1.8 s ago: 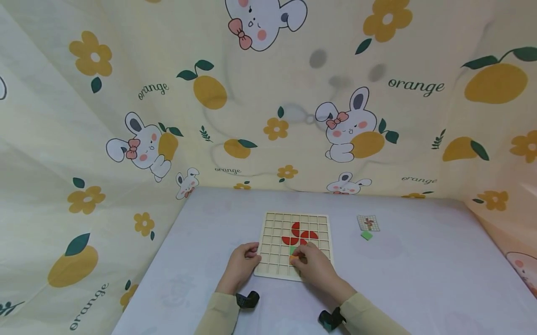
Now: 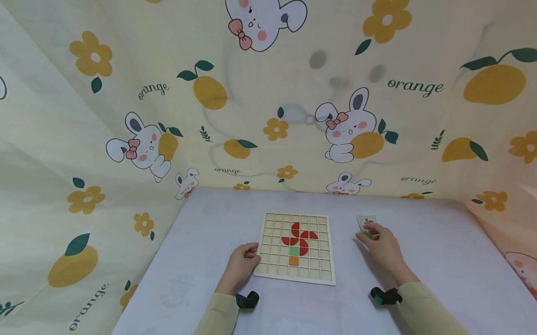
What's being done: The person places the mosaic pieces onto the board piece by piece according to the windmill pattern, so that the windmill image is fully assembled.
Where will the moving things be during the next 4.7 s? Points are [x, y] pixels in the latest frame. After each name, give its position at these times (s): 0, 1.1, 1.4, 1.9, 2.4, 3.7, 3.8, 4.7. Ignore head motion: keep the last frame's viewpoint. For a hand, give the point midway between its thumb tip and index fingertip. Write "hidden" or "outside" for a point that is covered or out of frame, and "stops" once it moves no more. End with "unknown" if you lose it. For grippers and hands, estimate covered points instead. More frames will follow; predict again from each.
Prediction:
green square mosaic tile: [369, 234] [366, 234] [366, 237] [353, 241] [315, 256] [293, 271] stops
right hand: [364, 230] [373, 238] [374, 239] [361, 242] [323, 256] [300, 269] stops

